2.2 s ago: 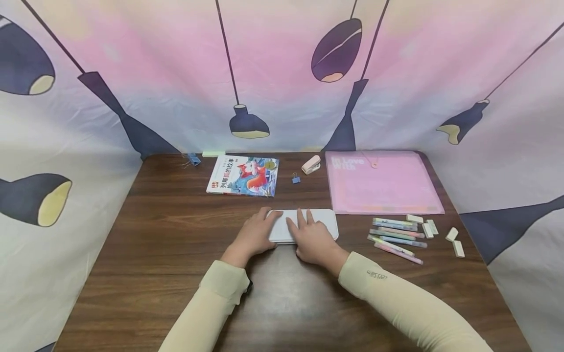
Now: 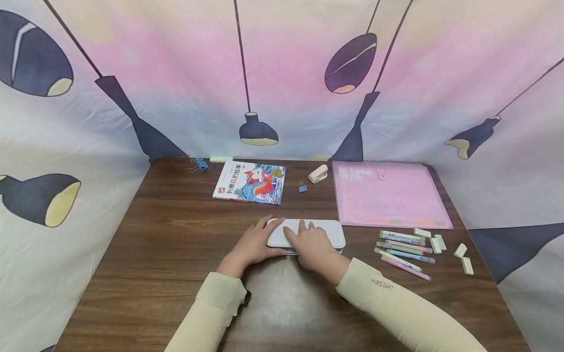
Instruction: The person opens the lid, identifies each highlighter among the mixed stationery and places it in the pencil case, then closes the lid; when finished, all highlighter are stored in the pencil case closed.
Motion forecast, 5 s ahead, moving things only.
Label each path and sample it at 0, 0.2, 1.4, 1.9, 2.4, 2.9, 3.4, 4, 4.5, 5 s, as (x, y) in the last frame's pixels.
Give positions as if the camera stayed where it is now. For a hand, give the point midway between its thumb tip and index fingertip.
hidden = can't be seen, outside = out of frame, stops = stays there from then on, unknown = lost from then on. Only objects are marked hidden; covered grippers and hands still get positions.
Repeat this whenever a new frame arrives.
white pencil case: (306, 236) (305, 235) (303, 222) stops
pink-purple highlighter: (406, 269) (406, 269) (406, 269) (406, 269) (406, 269) (406, 269) (403, 268) (404, 261) (387, 245) (329, 228)
left hand: (277, 235) (273, 230) (267, 227) (267, 227) (267, 227) (267, 227) (269, 232) (268, 235) stops
right hand: (286, 239) (287, 239) (303, 213) (319, 232) (390, 257) (421, 280) (421, 284) (418, 266) (395, 241) (337, 229)

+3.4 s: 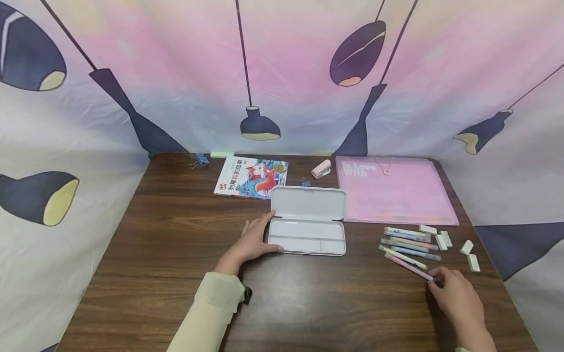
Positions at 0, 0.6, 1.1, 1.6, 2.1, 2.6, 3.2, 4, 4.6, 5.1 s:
pink-purple highlighter: (410, 267) (411, 262) (393, 245) (333, 228) (300, 231) (294, 232) stops
right hand: (426, 282) (424, 265) (401, 240) (341, 227) (311, 231) (305, 232) (303, 235) (404, 263) (413, 275) (409, 251)

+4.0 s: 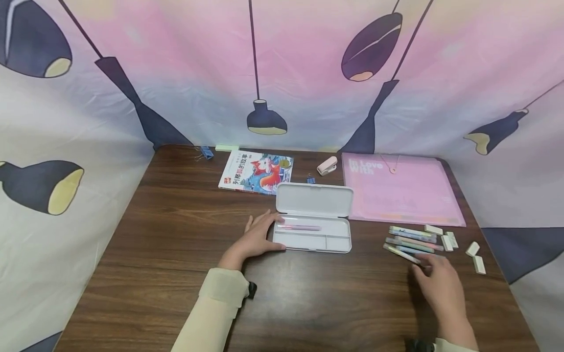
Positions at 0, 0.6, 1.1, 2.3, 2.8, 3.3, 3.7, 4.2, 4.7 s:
pale yellow highlighter: (405, 255) (407, 260) (407, 252) (328, 228) (314, 226) (303, 224) (301, 224) (301, 225) (299, 228)
right hand: (409, 263) (418, 275) (416, 251) (333, 227) (324, 227) (312, 228) (312, 227) (315, 228) (357, 242)

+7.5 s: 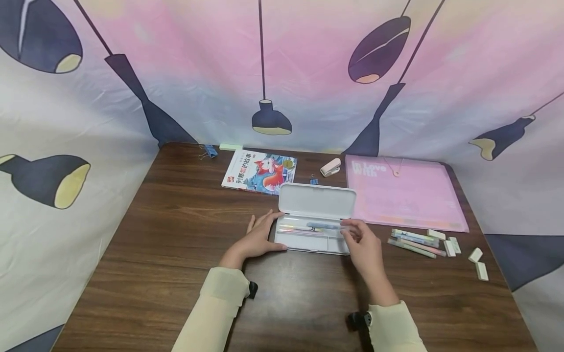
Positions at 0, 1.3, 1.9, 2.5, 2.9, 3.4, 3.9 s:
blue-gray highlighter: (330, 226) (303, 220) stops
green highlighter: (412, 248) (412, 248) (409, 247) (407, 254) (403, 248) (393, 233) (346, 226)
right hand: (337, 226) (328, 233) (408, 250) (416, 266) (414, 261) (402, 232) (351, 226)

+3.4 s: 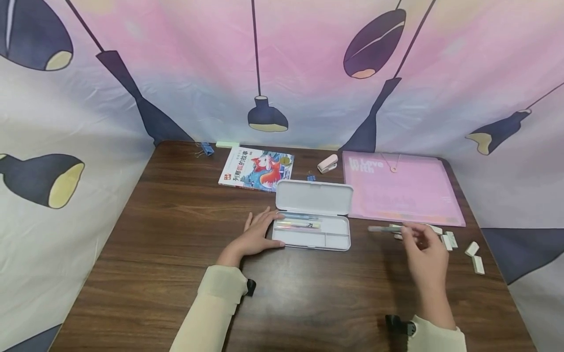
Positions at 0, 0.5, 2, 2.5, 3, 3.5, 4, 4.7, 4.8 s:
green highlighter: (389, 229) (343, 222) (316, 221) stops
peach highlighter: (418, 242) (418, 242) (418, 242) (418, 242) (413, 240) (416, 250) (407, 251) (357, 232) (339, 227)
right hand: (398, 227) (348, 222) (314, 225) (363, 231) (413, 244) (426, 257) (412, 254) (364, 231) (352, 230)

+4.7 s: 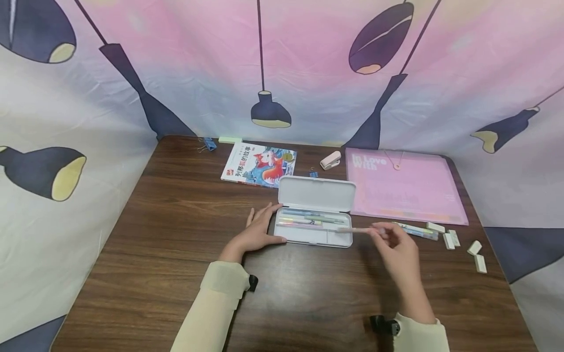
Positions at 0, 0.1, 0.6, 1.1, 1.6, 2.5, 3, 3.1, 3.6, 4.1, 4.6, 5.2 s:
peach highlighter: (359, 230) (341, 225) (310, 222) (300, 222) stops
light blue highlighter: (418, 232) (418, 232) (418, 232) (418, 232) (418, 232) (410, 231) (398, 251) (399, 252) (396, 248) (382, 234) (321, 218) (308, 216)
right hand: (366, 229) (354, 228) (316, 225) (306, 223) (316, 224) (404, 235) (405, 258) (408, 261) (403, 255) (380, 229) (326, 220) (314, 214)

